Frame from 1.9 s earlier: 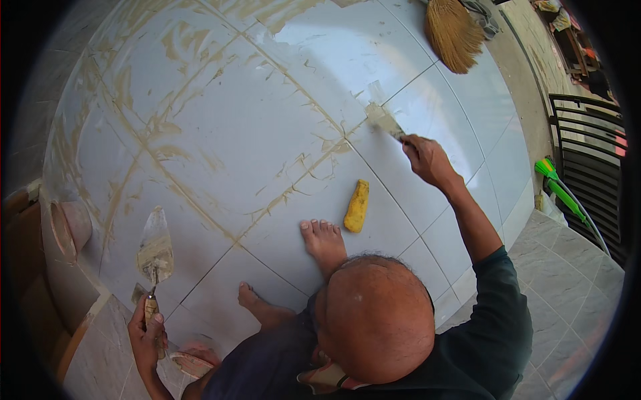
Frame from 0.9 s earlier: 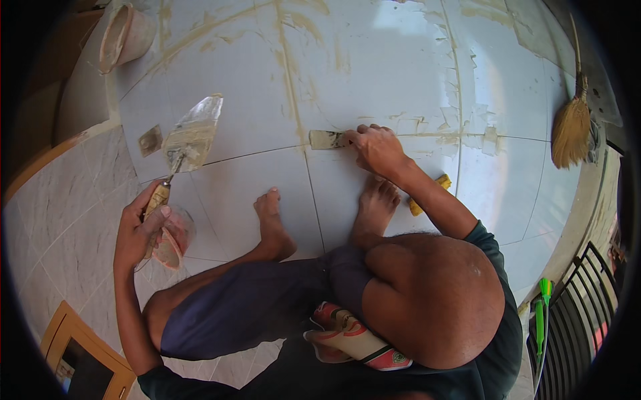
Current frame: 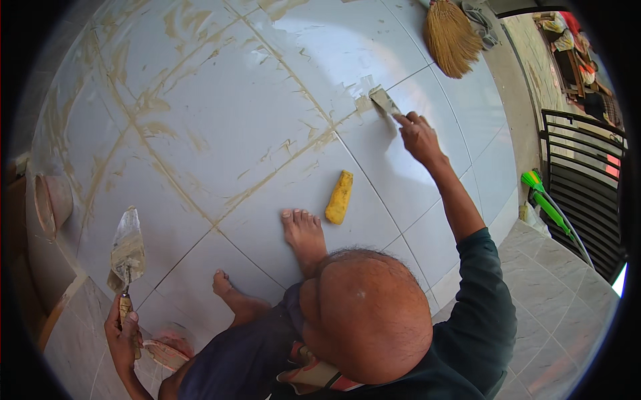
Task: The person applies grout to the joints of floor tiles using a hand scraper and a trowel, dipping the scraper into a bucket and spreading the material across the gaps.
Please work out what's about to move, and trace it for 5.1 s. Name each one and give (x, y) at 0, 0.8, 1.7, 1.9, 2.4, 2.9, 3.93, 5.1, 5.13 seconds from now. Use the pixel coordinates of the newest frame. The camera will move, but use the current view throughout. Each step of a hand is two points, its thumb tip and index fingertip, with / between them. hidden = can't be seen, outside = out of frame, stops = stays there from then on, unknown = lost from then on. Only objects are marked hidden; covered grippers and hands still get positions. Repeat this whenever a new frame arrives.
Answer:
hand scraper with black and red handle: (392, 109) (400, 126) (391, 88) (389, 137) (414, 83) (428, 103) (424, 81) (432, 73) (432, 75)
pointed trowel with wooden handle: (127, 262) (127, 264) (133, 259) (130, 263) (130, 262) (129, 268) (135, 258) (111, 212) (107, 217)
left hand: (133, 312)/(122, 293) (133, 314)/(124, 293) (136, 313)/(129, 293) (134, 314)/(128, 296) (134, 314)/(131, 300) (130, 313)/(128, 300) (136, 308)/(134, 297) (112, 266)/(109, 246) (109, 271)/(106, 252)
right hand: (407, 130)/(400, 119) (409, 135)/(402, 125) (403, 109)/(396, 99) (400, 141)/(394, 134) (430, 105)/(424, 96) (439, 109)/(433, 100) (434, 95)/(428, 87) (451, 100)/(439, 82) (451, 99)/(438, 81)

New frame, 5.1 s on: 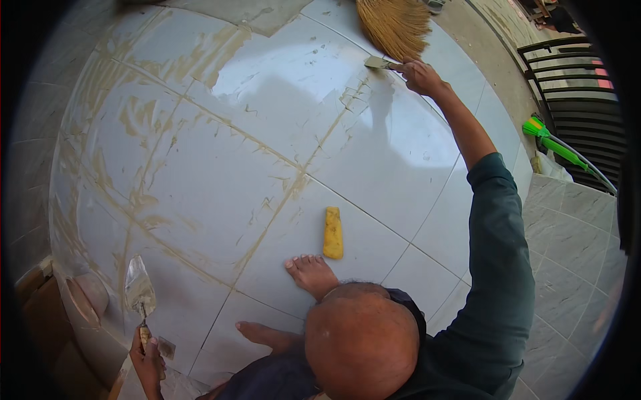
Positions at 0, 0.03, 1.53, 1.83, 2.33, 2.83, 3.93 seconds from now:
hand scraper with black and red handle: (388, 66) (388, 69) (303, 165) (303, 152) (403, 82) (393, 67) (332, 72)
pointed trowel with wooden handle: (141, 298) (140, 303) (163, 340) (162, 341) (162, 342) (163, 340) (168, 348)
left hand: (156, 341)/(148, 325) (154, 345)/(148, 330) (173, 371)/(166, 359) (175, 374)/(167, 362) (171, 372)/(169, 366) (172, 375)/(172, 367) (175, 378)/(176, 371)
right hand: (417, 87)/(398, 72) (416, 86)/(396, 72) (315, 154)/(309, 161) (321, 147)/(310, 148) (414, 92)/(402, 82) (404, 82)/(393, 68) (323, 61)/(332, 61)

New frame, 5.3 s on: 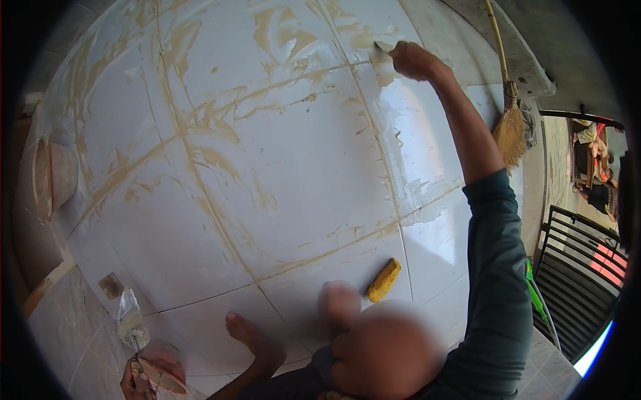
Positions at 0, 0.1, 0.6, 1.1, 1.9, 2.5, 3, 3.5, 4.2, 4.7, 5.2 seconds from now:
hand scraper with black and red handle: (389, 50) (388, 79) (436, 74) (437, 51) (492, 176) (481, 177) (495, 149) (490, 160) (490, 148) (482, 169) (480, 185)
pointed trowel with wooden handle: (133, 332) (135, 331) (135, 336) (132, 331) (132, 319) (129, 316) (128, 314) (131, 308) (127, 303) stops
straw broom with bamboo handle: (511, 134) (511, 134) (511, 134) (511, 134) (511, 134) (511, 134) (513, 136) (520, 146) stops
left hand: (152, 388)/(145, 373) outside/(146, 387) outside outside (140, 374)/(132, 358) (136, 365)/(129, 350) (132, 364)/(127, 349) (131, 354)/(126, 339) (129, 349)/(125, 336) (129, 352)/(125, 337) (128, 356)/(121, 340)
right hand: (402, 61)/(399, 64) (400, 87)/(394, 86) (451, 83)/(440, 81) (452, 61)/(438, 51) (494, 178)/(488, 175) (483, 184)/(483, 193) (496, 153)/(492, 143) (490, 164)/(485, 160) (484, 153)/(484, 162) (487, 180)/(481, 168) (480, 194)/(477, 197)

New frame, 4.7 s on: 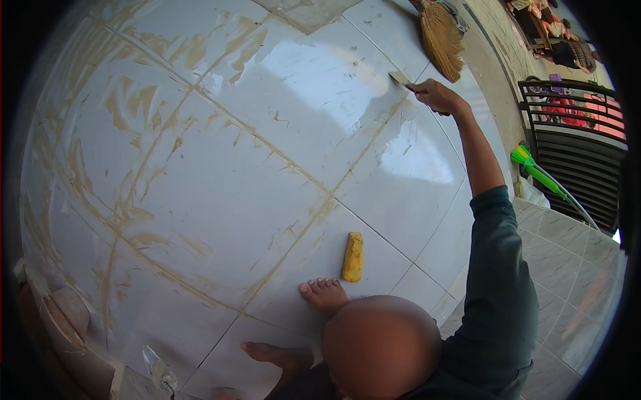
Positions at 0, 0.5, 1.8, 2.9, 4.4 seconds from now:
hand scraper with black and red handle: (410, 86) (413, 105) (353, 200) (321, 225) (225, 135)
left hand: outside outside outside/(173, 398) (183, 399)/(169, 385) outside/(173, 393)
right hand: (420, 95)/(409, 86) (418, 115)/(417, 119) (366, 222)/(366, 213) (315, 223)/(324, 226) (229, 119)/(233, 130)

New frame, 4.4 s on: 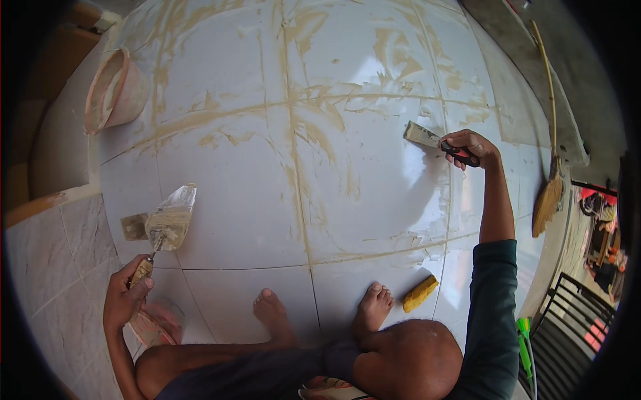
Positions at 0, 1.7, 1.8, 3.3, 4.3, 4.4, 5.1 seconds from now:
hand scraper with black and red handle: (437, 142) (193, 143) (191, 143) (208, 166) (278, 137) (275, 136) (274, 158)
pointed trowel with wooden handle: (166, 229) (145, 278) (144, 276) (85, 267) (135, 253) stops
grout-stained red-orange bucket: (156, 324) (156, 324) (156, 324) (184, 216) (304, 160) (301, 161) (285, 187)
left hand: (151, 285)/(149, 259) (165, 324)/(148, 317) (163, 321)/(146, 313) (121, 293)/(112, 285) (155, 269)/(151, 265) stops
right hand: (450, 138)/(442, 145) (201, 137)/(202, 144) (197, 137)/(198, 144) (205, 182)/(204, 183) (286, 132)/(300, 136) (279, 132)/(294, 135) (276, 143)/(285, 136)

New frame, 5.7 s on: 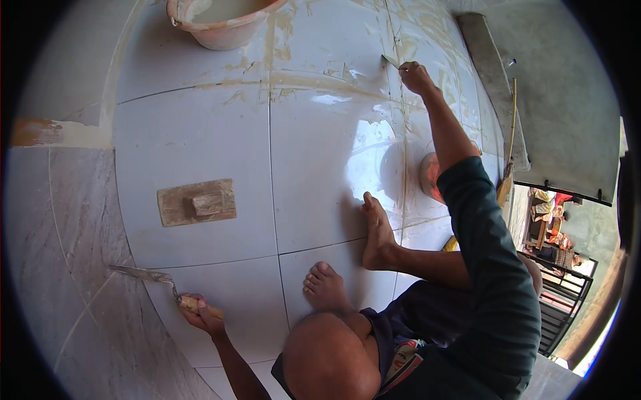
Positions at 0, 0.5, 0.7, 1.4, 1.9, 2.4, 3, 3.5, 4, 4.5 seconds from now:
hand scraper with black and red handle: (397, 65) (338, 79) (254, 98) (218, 123) (190, 114) (182, 110) (288, 78) (338, 13) outside (439, 42)
pointed trowel with wooden handle: (155, 277) (161, 278) (162, 277) (166, 268) (167, 266) (166, 269) (164, 272) (147, 223) (139, 93) (166, 37)
pale orange bucket with watery grout: (224, 18) (224, 18) (224, 18) (224, 18) (224, 18) (224, 18) (224, 18) (224, 18) (254, 4) (382, 38)
left hand: (199, 302)/(188, 294) (202, 302)/(191, 294) (203, 301)/(192, 293) (206, 297)/(195, 290) (207, 296)/(197, 289) (207, 297)/(197, 289) (205, 298)/(195, 291) (192, 271)/(179, 266) (162, 166)/(149, 154) (182, 77)/(169, 76)
right hand: (404, 74)/(401, 74) (347, 84)/(346, 86) (261, 109)/(267, 108) (220, 115)/(224, 114) (186, 123)/(194, 114) (186, 116)/(192, 110) (300, 78)/(305, 82) (332, 13)/(336, 27) outside (436, 35)/(431, 44)

